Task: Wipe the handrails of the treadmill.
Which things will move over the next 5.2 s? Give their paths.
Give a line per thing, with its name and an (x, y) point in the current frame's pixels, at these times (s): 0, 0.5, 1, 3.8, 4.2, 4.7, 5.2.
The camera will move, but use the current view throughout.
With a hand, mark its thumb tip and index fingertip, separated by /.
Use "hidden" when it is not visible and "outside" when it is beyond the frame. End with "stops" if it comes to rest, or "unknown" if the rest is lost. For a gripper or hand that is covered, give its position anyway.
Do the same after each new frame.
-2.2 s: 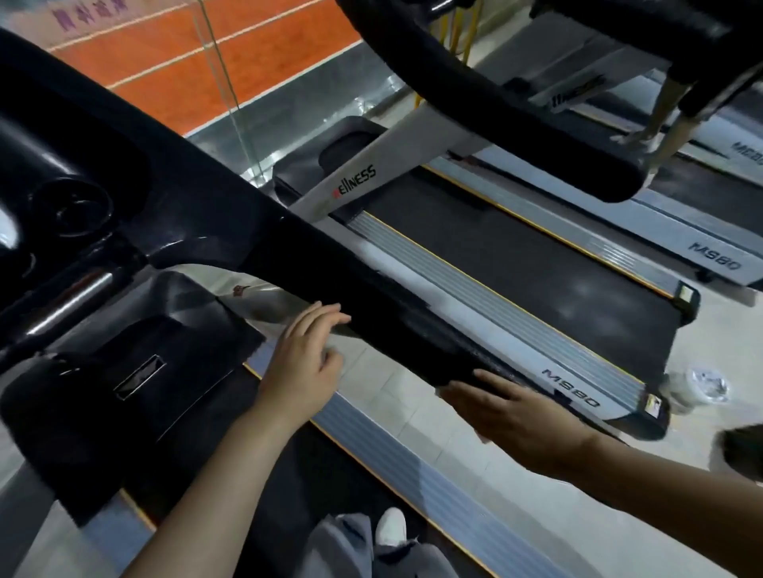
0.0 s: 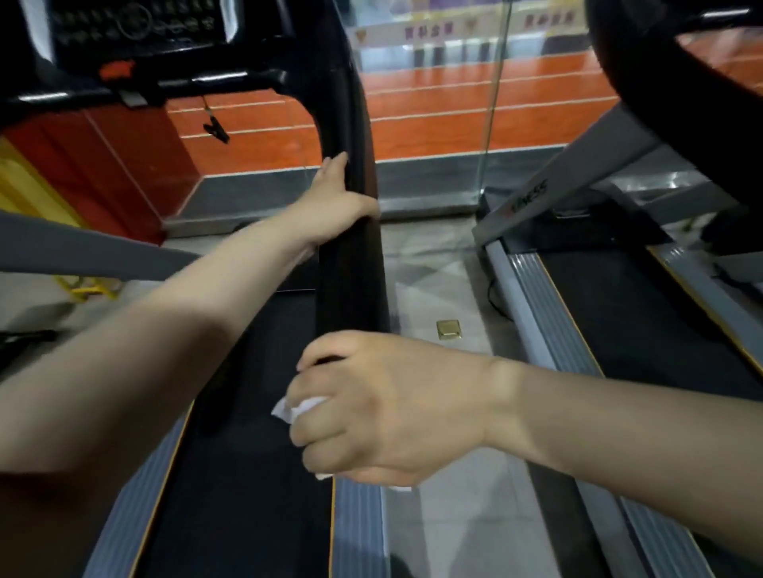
white cleaning wipe: hidden (324, 436) (367, 275) (389, 171) (380, 206) hidden hidden
left hand: (378, 208)/(343, 153) (376, 211)/(353, 176) (309, 172)/(335, 203) (348, 231)/(329, 239) (348, 231)/(333, 238) (347, 235)/(319, 240) (343, 236)/(320, 242)

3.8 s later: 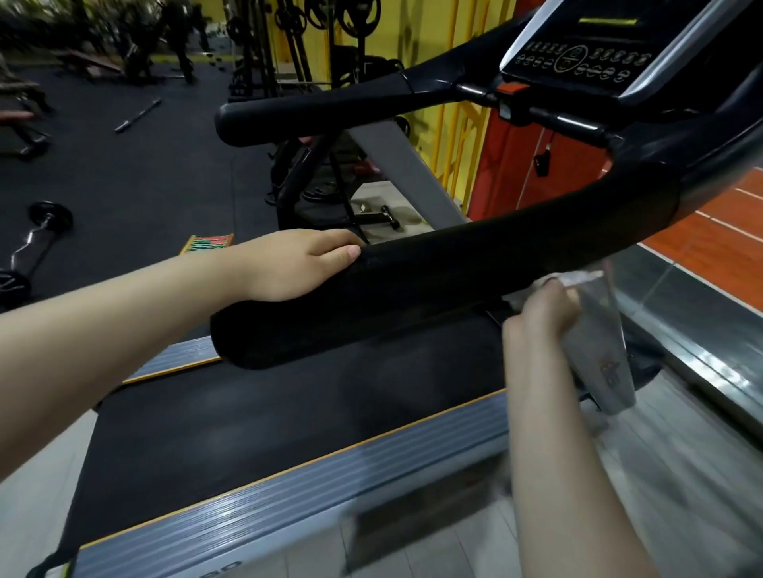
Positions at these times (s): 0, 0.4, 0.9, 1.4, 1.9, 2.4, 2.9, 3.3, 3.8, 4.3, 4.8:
white cleaning wipe: (565, 281) (519, 300) hidden hidden hidden (319, 358) (296, 358) (462, 345) (650, 266) (742, 184) outside
left hand: (359, 245)/(370, 248) (357, 244)/(370, 249) (355, 246)/(366, 243) (354, 245)/(365, 244) (354, 245)/(365, 245) (350, 245)/(363, 242) (332, 246)/(355, 248) (422, 246)/(440, 235) (606, 204)/(619, 169) (702, 148)/(706, 114) (736, 88)/(746, 100)
right hand: (543, 284)/(541, 269) (518, 306)/(505, 285) (478, 309)/(482, 293) (459, 300)/(475, 285) (393, 325)/(401, 304) (309, 358)/(299, 332) (307, 384)/(284, 362) (479, 358)/(466, 329) (658, 281)/(651, 270) (730, 196)/(716, 187) outside

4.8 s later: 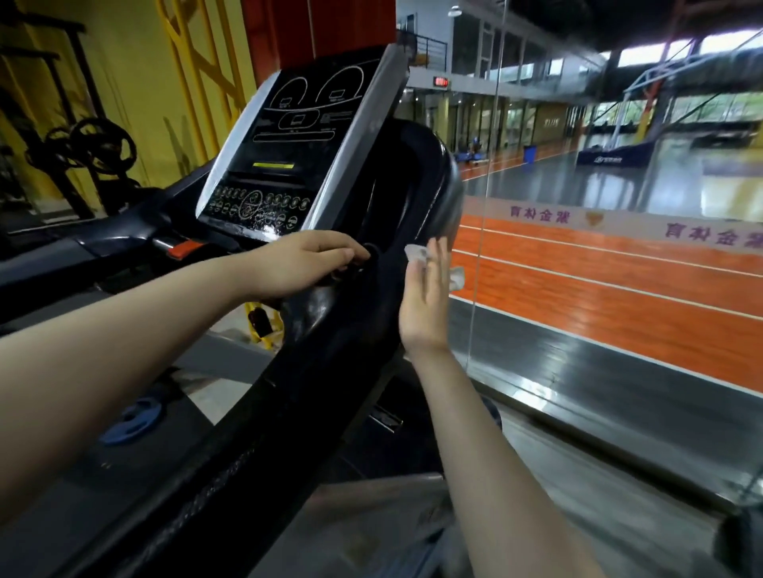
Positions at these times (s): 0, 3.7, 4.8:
white cleaning wipe: (434, 266) hidden (378, 223)
left hand: (352, 250)/(371, 258) (437, 149)/(418, 147) (462, 156)/(444, 138)

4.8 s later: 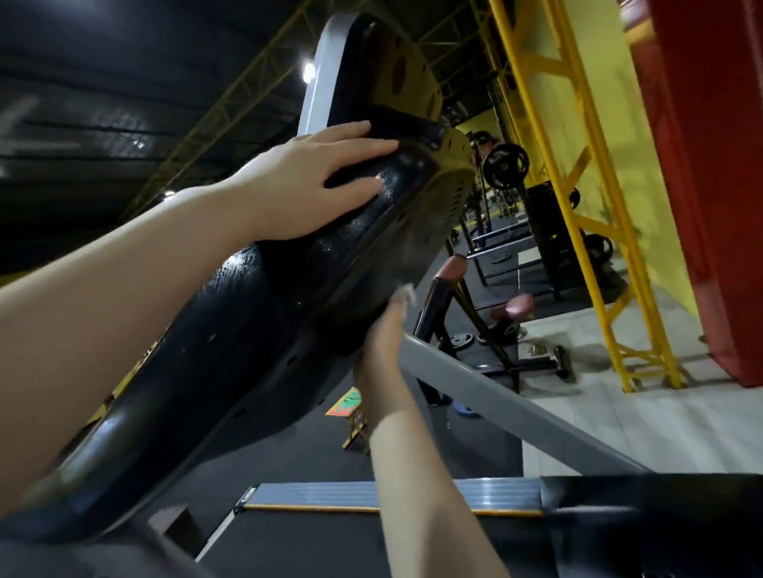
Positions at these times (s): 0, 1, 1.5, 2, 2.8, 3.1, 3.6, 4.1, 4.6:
white cleaning wipe: (408, 296) hidden hidden (106, 526) (133, 554) (169, 569) (121, 551) (158, 569) outside
left hand: (381, 180)/(401, 138) (346, 174)/(374, 134) (160, 374)/(182, 314) (64, 460)/(114, 422) (70, 462)/(121, 415) (67, 460)/(119, 414) (71, 455)/(116, 411) (70, 460)/(107, 413) outside

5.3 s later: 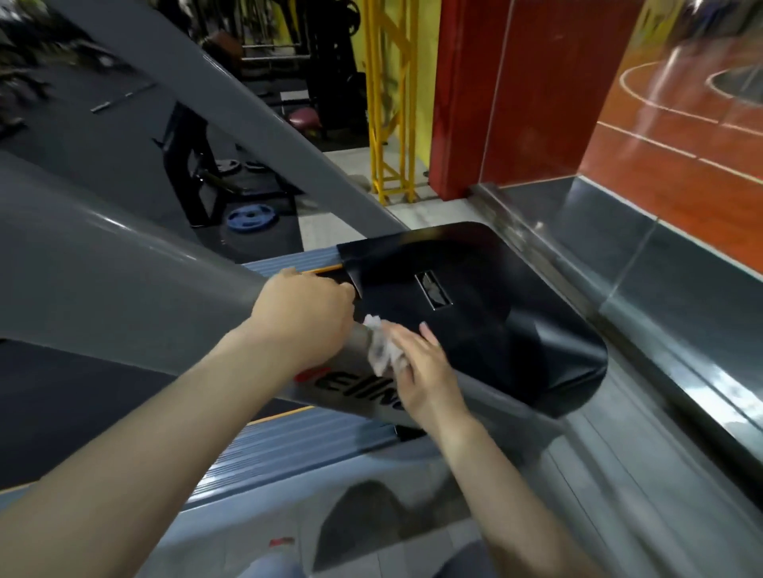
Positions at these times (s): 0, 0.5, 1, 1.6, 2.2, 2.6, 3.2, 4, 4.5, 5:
white cleaning wipe: (381, 346) (452, 337) (487, 400) (544, 412) (563, 423) (561, 422) (540, 445) (501, 448) (469, 445) (402, 427)
left hand: (349, 295)/(341, 302) (408, 331)/(380, 336) (465, 381)/(458, 356) (498, 419)/(489, 392) (507, 417)/(498, 392) (511, 419)/(505, 396) (508, 419)/(502, 396) (506, 423)/(495, 402) (529, 396)/(519, 377) (297, 371)/(311, 338)
right hand: (405, 356)/(381, 325) (469, 366)/(457, 333) (495, 394)/(484, 384) (532, 410)/(530, 402) (559, 418)/(552, 419) (562, 425)/(563, 421) (538, 435)/(530, 433) (492, 460)/(501, 446) (461, 448)/(467, 441) (392, 442)/(393, 433)

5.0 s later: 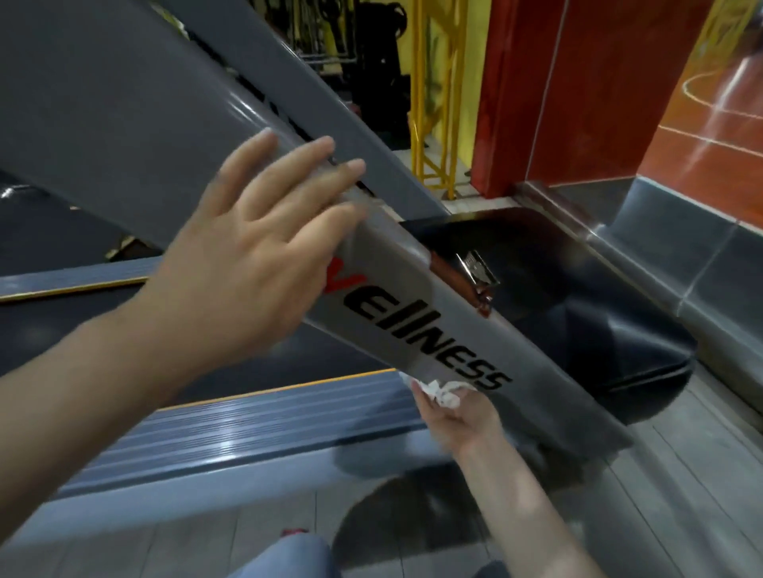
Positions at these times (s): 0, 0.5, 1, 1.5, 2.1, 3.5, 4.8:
white cleaning wipe: (441, 391) (220, 286) outside outside hidden outside (343, 327)
left hand: (319, 235)/(341, 201) outside outside unknown
right hand: (428, 407)/(429, 399) (210, 288)/(212, 252) outside outside unknown

